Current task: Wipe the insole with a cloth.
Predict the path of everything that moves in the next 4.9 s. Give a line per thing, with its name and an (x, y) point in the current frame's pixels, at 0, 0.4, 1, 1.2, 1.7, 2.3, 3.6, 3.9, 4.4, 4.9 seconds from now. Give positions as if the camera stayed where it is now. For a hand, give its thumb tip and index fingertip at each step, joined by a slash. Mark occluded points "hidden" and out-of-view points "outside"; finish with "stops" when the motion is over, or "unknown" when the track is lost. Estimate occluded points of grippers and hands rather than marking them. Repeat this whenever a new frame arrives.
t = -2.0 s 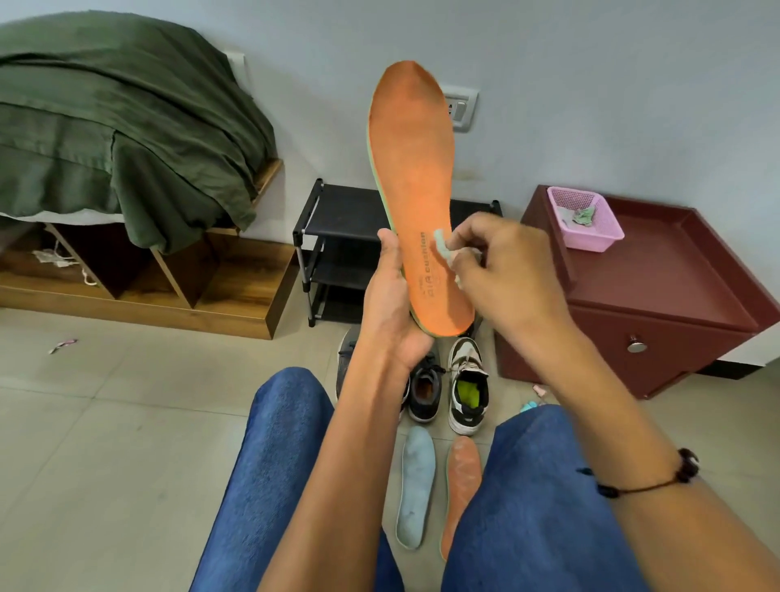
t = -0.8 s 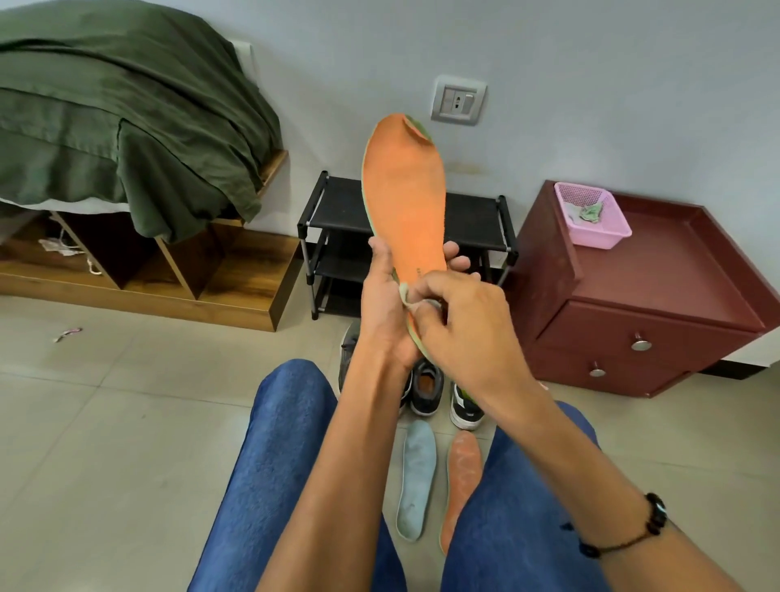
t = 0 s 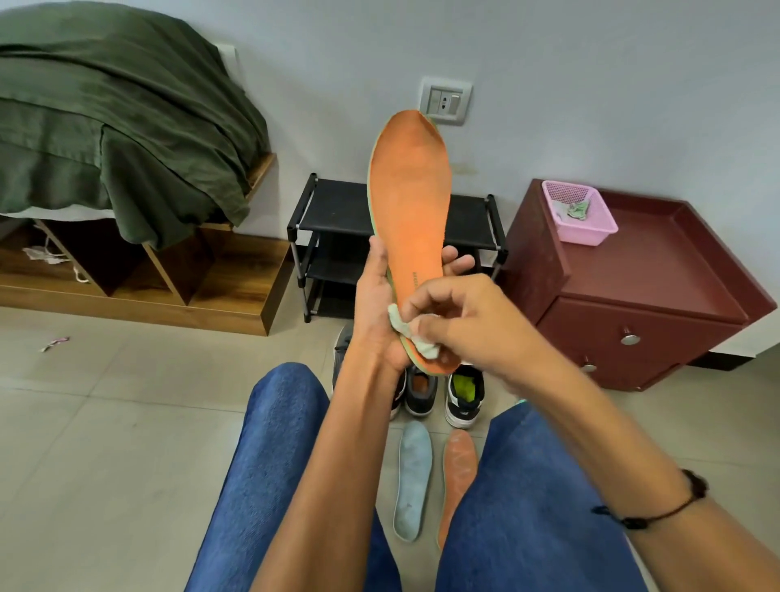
orange insole: (412, 238) (402, 236) (400, 211) (395, 252) (402, 240) (358, 252) (400, 284) (422, 316) (429, 311) (436, 325)
small pale green cloth: (412, 332) (400, 297) (378, 261) (380, 320) (421, 257) (406, 379) (412, 324) (401, 263) (412, 248) (406, 213)
left hand: (387, 229)/(469, 258) (377, 234)/(452, 250) (385, 238)/(414, 246) (373, 245)/(438, 262) (390, 235)/(423, 243) (334, 249)/(391, 242) (358, 237)/(433, 253) (388, 241)/(435, 257) (390, 232)/(448, 246) (388, 244)/(463, 257)
right hand: (413, 327)/(400, 327) (409, 296)/(395, 305) (397, 260)/(379, 263) (401, 322)/(385, 327) (438, 254)/(416, 257) (414, 372)/(401, 372) (428, 321)/(409, 320) (414, 252)/(409, 263) (423, 241)/(411, 239) (417, 215)/(418, 224)

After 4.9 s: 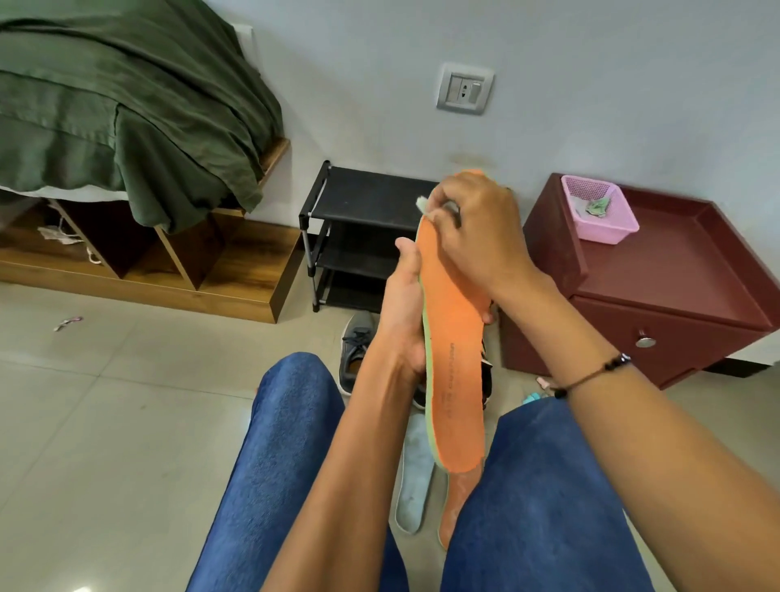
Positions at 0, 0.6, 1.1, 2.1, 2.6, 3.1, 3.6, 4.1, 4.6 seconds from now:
orange insole: (452, 322) (453, 323) (441, 351) (443, 321) (443, 339) (442, 356) (446, 363) (441, 364) (441, 349)
small pale green cloth: (425, 205) (432, 208) (412, 302) (447, 247) (443, 230) (443, 204) (423, 225) (406, 269) (453, 214)
right hand: (437, 207)/(437, 217) (451, 210)/(442, 213) (431, 296)/(427, 299) (459, 245)/(458, 256) (457, 221)/(448, 222) (458, 207)/(451, 210) (438, 231)/(434, 234) (420, 271)/(413, 271) (471, 212)/(458, 209)

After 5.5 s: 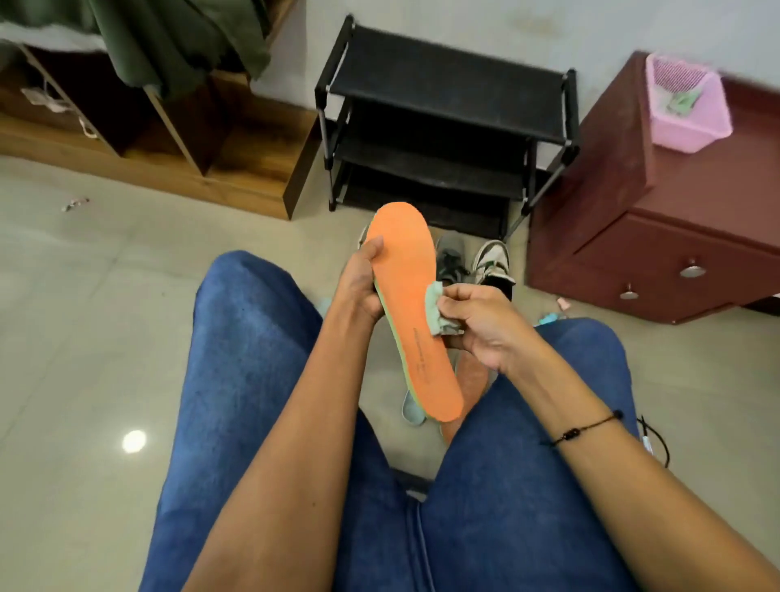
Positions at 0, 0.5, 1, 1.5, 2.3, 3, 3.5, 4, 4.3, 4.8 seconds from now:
orange insole: (412, 308) (375, 284) (378, 297) (380, 309) (376, 303) stops
small pale green cloth: (439, 310) (402, 342) (390, 347) (384, 355) (427, 378) (452, 347) (498, 265) (521, 208) outside outside
pale grey-green insole: (412, 409) (412, 409) (412, 409) (412, 409) (430, 328) (457, 271) (522, 216) (487, 224) (551, 190) (574, 205)
left hand: (387, 239)/(404, 253) (380, 351)/(382, 342) (377, 353)/(373, 339) (385, 361)/(375, 359) (421, 370)/(422, 374) (425, 334)/(428, 329) (468, 199)/(483, 215) (427, 34)/(521, 63) outside outside
right hand: (433, 303)/(429, 303) (402, 344)/(401, 337) (389, 349)/(389, 341) (384, 358)/(383, 349) (426, 366)/(429, 373) (448, 342)/(454, 334) (500, 249)/(498, 256) (526, 189)/(520, 194) outside outside

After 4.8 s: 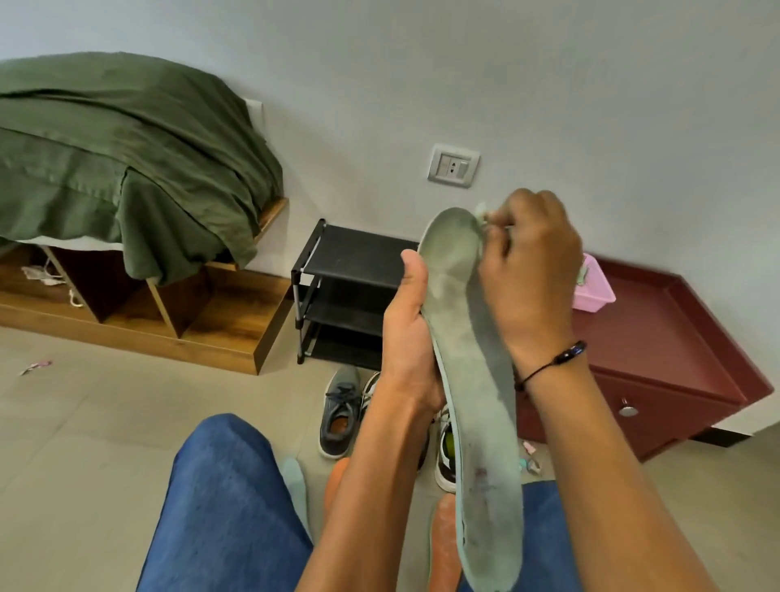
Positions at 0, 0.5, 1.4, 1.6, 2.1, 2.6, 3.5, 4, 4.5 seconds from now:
small pale green cloth: (483, 214) (435, 234) (488, 230) (455, 262) (417, 279) (457, 287) (410, 404) (411, 379) (450, 317)
pale grey-green insole: (479, 393) (474, 418) (464, 405) (456, 408) (437, 428) (445, 427) hidden hidden (446, 440)
left hand: (412, 259)/(487, 264) (405, 276)/(473, 273) (400, 278)/(475, 298) (394, 275)/(472, 291) (390, 290)/(455, 308) (398, 298)/(471, 318) unknown
right hand: (494, 224)/(495, 227) (449, 240)/(452, 245) (499, 239)/(498, 241) (470, 251)/(449, 248) (439, 277)/(422, 275) (469, 279)/(454, 279) (423, 384)/(412, 395) (424, 368)/(413, 366) (459, 304)/(447, 303)

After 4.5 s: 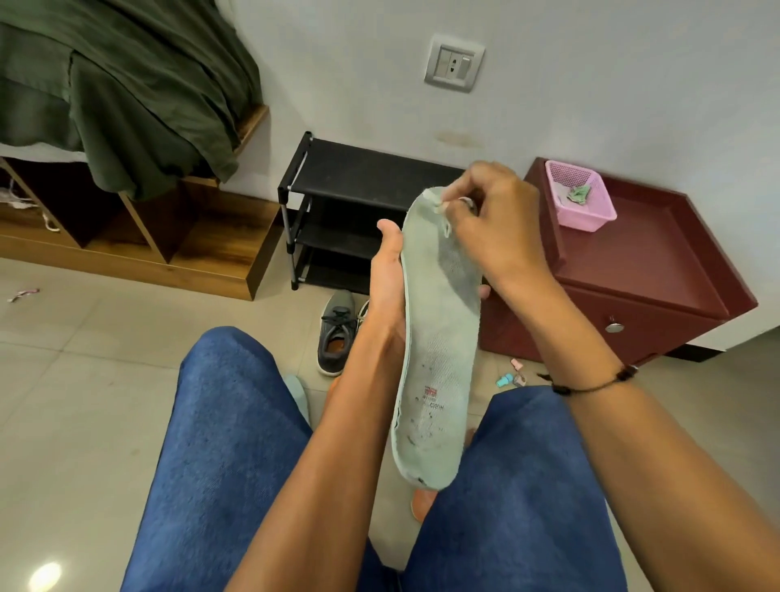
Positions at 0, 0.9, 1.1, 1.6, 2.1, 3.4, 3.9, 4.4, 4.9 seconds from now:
small pale green cloth: (446, 215) (413, 246) (442, 202) (414, 253) (393, 271) (455, 242) (451, 233) (442, 244) (432, 271)
pale grey-green insole: (439, 338) (431, 347) (439, 350) (431, 341) (424, 341) (428, 323) (438, 338) (446, 324) (439, 342)
left hand: (393, 227)/(446, 253) (398, 231)/(448, 249) (423, 227)/(476, 245) (401, 224)/(448, 243) (396, 219)/(458, 238) (389, 217)/(457, 234) (403, 229)/(454, 246) (392, 216)/(464, 226) (407, 221)/(464, 242)
right hand: (456, 200)/(443, 200) (430, 243)/(418, 248) (463, 199)/(451, 199) (428, 247)/(420, 255) (414, 274)/(404, 278) (479, 244)/(465, 239) (472, 232)/(461, 238) (466, 250)/(454, 250) (453, 282)/(438, 283)

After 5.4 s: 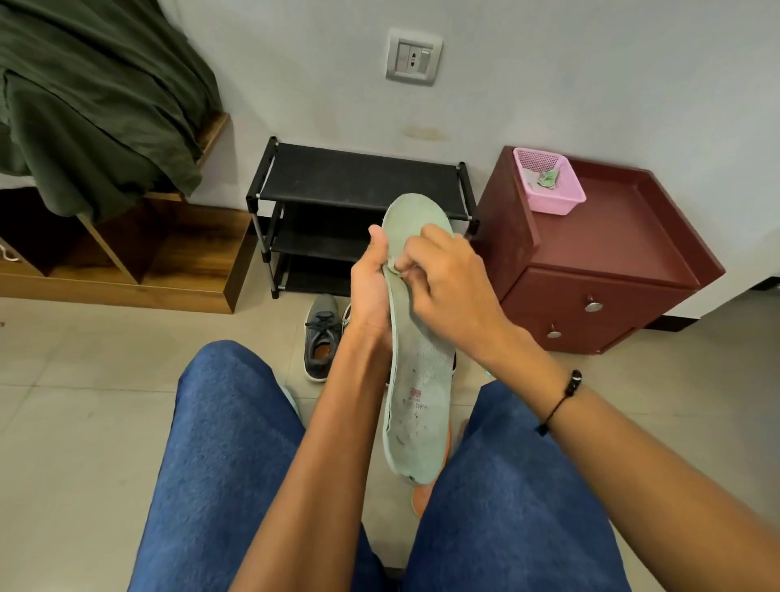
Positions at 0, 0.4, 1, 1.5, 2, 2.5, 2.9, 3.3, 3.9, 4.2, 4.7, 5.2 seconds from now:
small pale green cloth: (395, 266) (416, 180) (414, 181) (389, 193) (370, 221) (370, 236) (406, 217) (380, 250) (385, 260) (409, 238) (412, 200) (375, 220)
pale grey-green insole: (418, 343) (417, 321) (411, 326) (416, 336) (415, 341) (412, 340) (413, 338) (410, 342) (409, 334) (405, 336) (414, 341) (405, 345)
left hand: (379, 227)/(436, 240) (374, 213)/(437, 222) (369, 226)/(432, 237) (361, 229)/(417, 234) (363, 234)/(413, 234) (357, 231)/(411, 238) (354, 243)/(408, 243) (351, 234)/(408, 237) (349, 232)/(407, 235) (349, 246)/(401, 252) (366, 236)/(434, 245) (368, 229)/(417, 236)
right hand: (416, 265)/(406, 270) (440, 182)/(428, 182) (437, 186)/(424, 183) (409, 196)/(399, 197) (390, 223)/(383, 227) (393, 239)/(380, 243) (429, 218)/(416, 217) (399, 257)/(387, 257) (403, 265)/(391, 264) (431, 242)/(418, 240) (433, 204)/(418, 202) (399, 226)/(387, 230)

